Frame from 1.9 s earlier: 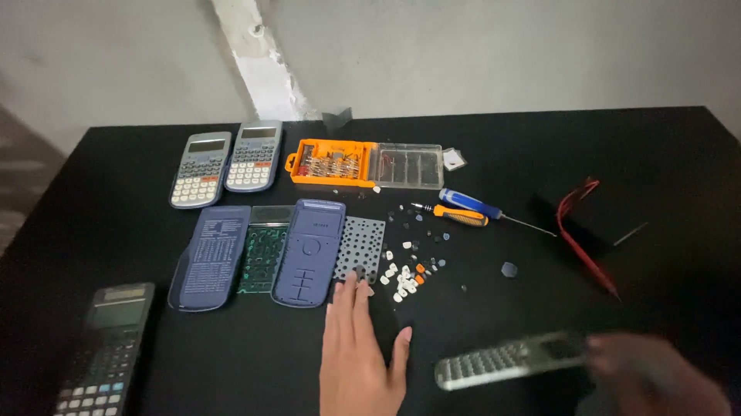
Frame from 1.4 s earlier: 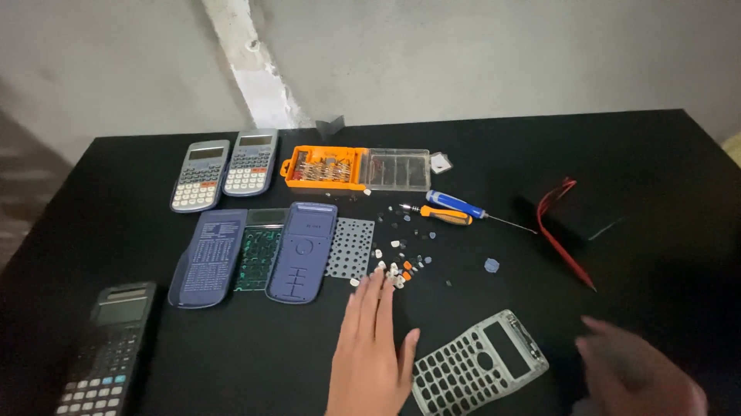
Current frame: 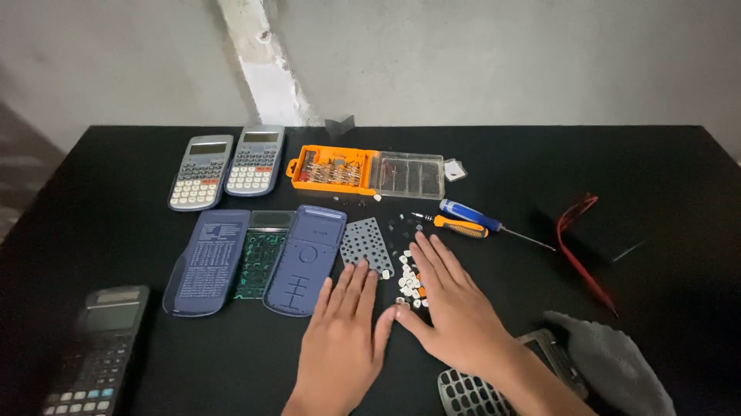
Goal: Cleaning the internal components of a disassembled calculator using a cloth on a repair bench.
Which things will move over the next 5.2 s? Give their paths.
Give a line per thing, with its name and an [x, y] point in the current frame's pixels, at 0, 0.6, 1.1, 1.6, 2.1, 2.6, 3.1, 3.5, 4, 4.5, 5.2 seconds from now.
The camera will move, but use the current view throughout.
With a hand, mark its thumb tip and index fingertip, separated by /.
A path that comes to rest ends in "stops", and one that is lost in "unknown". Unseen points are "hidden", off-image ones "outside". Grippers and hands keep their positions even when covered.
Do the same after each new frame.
pile of loose calculator keys: [412, 281] [408, 269] [405, 269] [405, 271] [397, 273] [397, 273] [401, 262] [399, 277] [400, 266] [409, 245] [415, 241]
gray rubber keypad membrane: [366, 248] [367, 250] [367, 252] [364, 255] [362, 266] [360, 266] [362, 264] stops
left hand: [396, 312]/[375, 271] [360, 293]/[364, 282] [361, 286]/[360, 275] [341, 283]/[355, 277] [331, 302]/[343, 284] [325, 293]/[338, 286] [332, 299]/[343, 280] [380, 296]/[371, 265] [377, 292]/[371, 265] [393, 302]/[373, 265] [398, 307]/[375, 263]
right hand: [393, 308]/[409, 247] [380, 274]/[391, 224] [378, 250]/[386, 203] [374, 244]/[372, 204] [362, 212]/[360, 200] [336, 201]/[335, 202] [401, 241]/[399, 234] [390, 255]/[383, 224] [388, 277]/[382, 244] [391, 238]/[386, 219] [388, 232]/[384, 210]

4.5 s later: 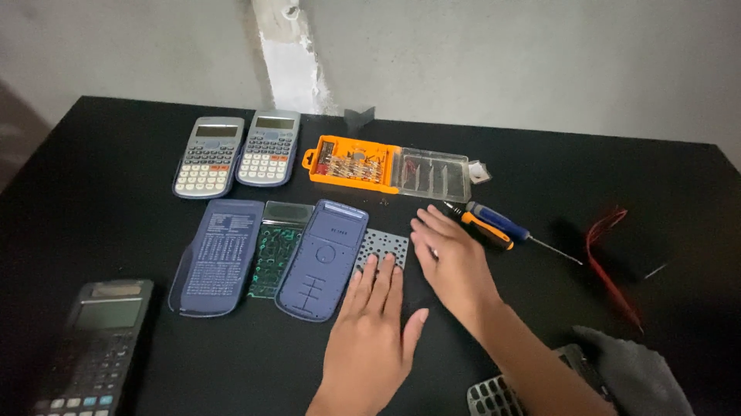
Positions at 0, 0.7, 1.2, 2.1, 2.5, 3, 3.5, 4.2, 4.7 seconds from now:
silver calculator faceplate: [527, 393] [527, 393] [527, 393] [522, 406] [519, 413] [519, 413] [519, 414] [507, 400] [515, 399]
gray cleaning cloth: [637, 376] [637, 376] [642, 380] outside outside outside outside outside outside
small cylindrical battery: hidden hidden hidden hidden hidden hidden [579, 392] [570, 378] hidden
left hand: [424, 312]/[399, 269] [429, 317]/[402, 268] outside/[524, 359] outside/[500, 399] outside/[497, 408] outside/[501, 412] outside/[475, 393] outside/[469, 407] outside
right hand: [415, 241]/[411, 221] [413, 234]/[409, 211] [633, 378]/[643, 331] outside outside outside [606, 415]/outside outside/[579, 375] [584, 407]/[583, 376]

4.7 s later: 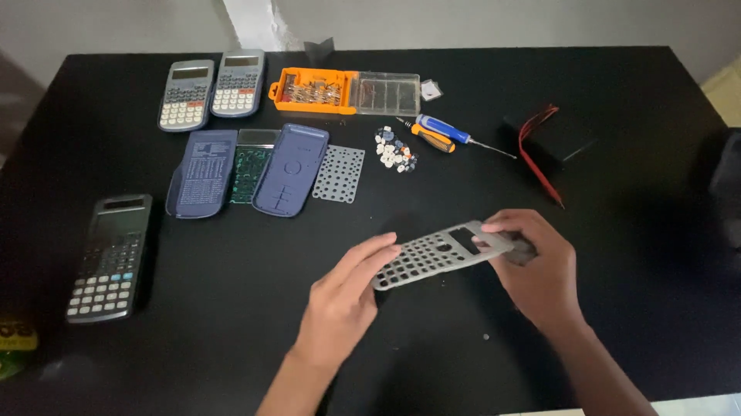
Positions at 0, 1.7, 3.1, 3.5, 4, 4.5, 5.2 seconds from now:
silver calculator faceplate: [440, 254] [428, 252] [407, 225] [391, 198] [402, 216] [395, 229] [388, 214]
gray cleaning cloth: [519, 250] [517, 237] [452, 148] [435, 142] [413, 119] [376, 132] [474, 180]
small cylindrical battery: hidden hidden hidden [401, 141] hidden hidden [393, 159]
left hand: [367, 268]/[395, 249] [315, 314]/[323, 317] [420, 237]/[415, 177] [380, 169]/[397, 155] [377, 169]/[399, 176] [372, 183]/[393, 185] [360, 164]/[363, 153]
right hand: [489, 251]/[485, 226] [488, 243]/[489, 219] [441, 153]/[442, 148] [463, 132]/[456, 126] [408, 148]/[401, 135] [374, 175]/[360, 145] [461, 167]/[462, 171]

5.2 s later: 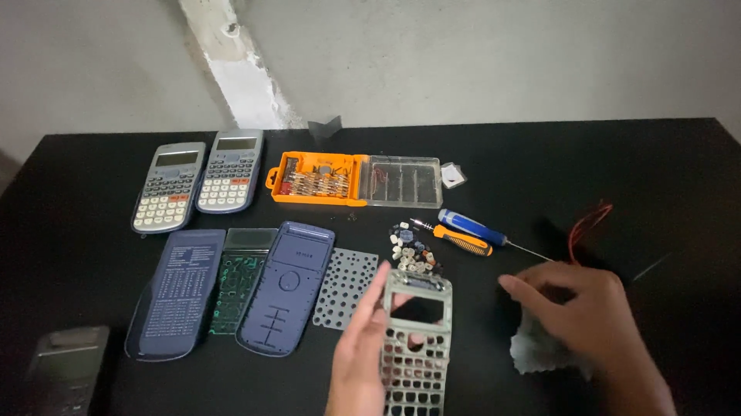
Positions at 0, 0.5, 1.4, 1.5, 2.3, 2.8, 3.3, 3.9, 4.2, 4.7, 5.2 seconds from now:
silver calculator faceplate: [415, 349] [418, 392] [430, 415] outside outside outside outside outside outside outside [437, 412]
gray cleaning cloth: [544, 344] [529, 312] stops
orange and black screwdriver: [459, 238] [465, 242] [516, 263] [509, 273] [491, 304] [479, 300] [481, 295] [460, 294] [461, 293] [466, 295] [502, 291]
small cylindrical battery: [421, 283] [435, 337] [458, 369] [465, 382] [465, 378] [464, 376] [463, 374] [464, 375] [468, 378] stops
left hand: [379, 299]/[380, 266] [434, 349]/[421, 306] [448, 385]/[436, 304] [443, 382]/[438, 303] [500, 412]/[428, 308] [500, 412]/[434, 309] [492, 398]/[433, 307] [491, 403]/[429, 317] [494, 407]/[430, 319] [497, 412]/[440, 333] [484, 371]/[469, 352]
right hand: [508, 289]/[508, 290] [473, 266]/[476, 235] [547, 232]/[515, 230] [543, 235]/[506, 249] [501, 257]/[492, 306] [483, 257]/[472, 302] [493, 251]/[473, 291] [463, 249]/[446, 287] [453, 245]/[446, 284] [455, 243]/[452, 283] [519, 233]/[502, 274]

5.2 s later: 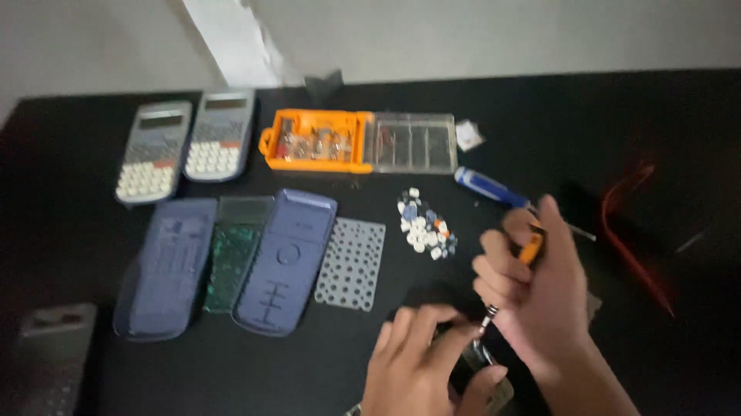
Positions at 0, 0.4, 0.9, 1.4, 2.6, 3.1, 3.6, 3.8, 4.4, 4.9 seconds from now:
silver calculator faceplate: [446, 391] [447, 358] [431, 369] [431, 369] [425, 388] outside outside outside outside outside
gray cleaning cloth: [592, 305] [592, 305] [592, 305] hidden [593, 282] outside [427, 406] [421, 402] outside outside
orange and black screwdriver: [520, 263] [553, 254] [543, 255] [541, 252] [491, 247] stops
small cylindrical battery: [483, 352] [454, 324] [369, 194] [390, 180] [384, 192] stops
left hand: [502, 355]/[483, 331] [464, 327]/[459, 302] [382, 202]/[369, 178] [402, 192]/[382, 170] outside/[461, 387] outside outside outside outside outside
right hand: [546, 198]/[525, 246] [598, 199]/[572, 227] [579, 197]/[559, 229] [574, 195]/[555, 229] [531, 293]/[539, 245] [456, 395]/[438, 369] [447, 353]/[440, 357] [455, 359]/[431, 350] [471, 370]/[450, 364] [452, 415]/[423, 398]

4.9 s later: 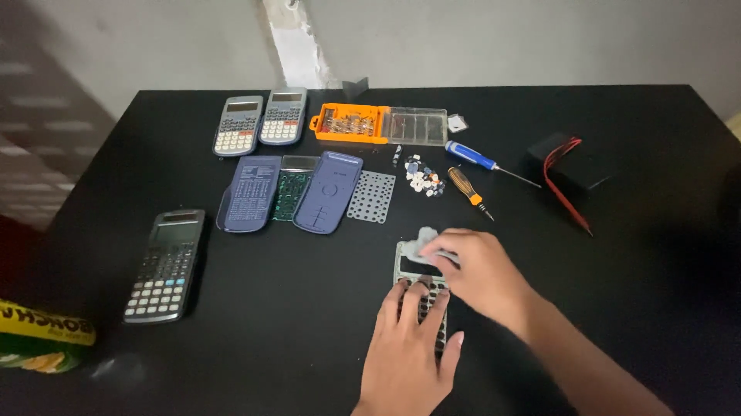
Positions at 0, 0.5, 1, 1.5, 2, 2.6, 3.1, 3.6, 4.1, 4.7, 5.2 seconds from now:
silver calculator faceplate: [420, 297] [421, 299] [422, 294] [423, 286] [423, 285] [439, 311] [437, 315] [431, 313] [424, 306] stops
gray cleaning cloth: [425, 245] [409, 258] [434, 275] [437, 317] [490, 286] [476, 303] [438, 304] [419, 295] [424, 366] [435, 271] [431, 323]
left hand: [460, 334]/[445, 292] [463, 332]/[427, 285] [464, 339]/[409, 271] [465, 334]/[404, 270] [444, 331]/[433, 281] [413, 336]/[407, 316] [416, 345]/[420, 321] [409, 345]/[414, 326] [403, 337]/[415, 316] [405, 339]/[413, 318] [406, 336]/[412, 311]
right hand: [434, 264]/[417, 259] [438, 264]/[412, 270] [477, 291]/[445, 273] [488, 329]/[438, 305] [506, 314]/[492, 275] [473, 310]/[470, 284] [442, 321]/[433, 308] [432, 311]/[423, 301] [444, 378]/[428, 371] [431, 273]/[429, 263] [433, 335]/[422, 326]

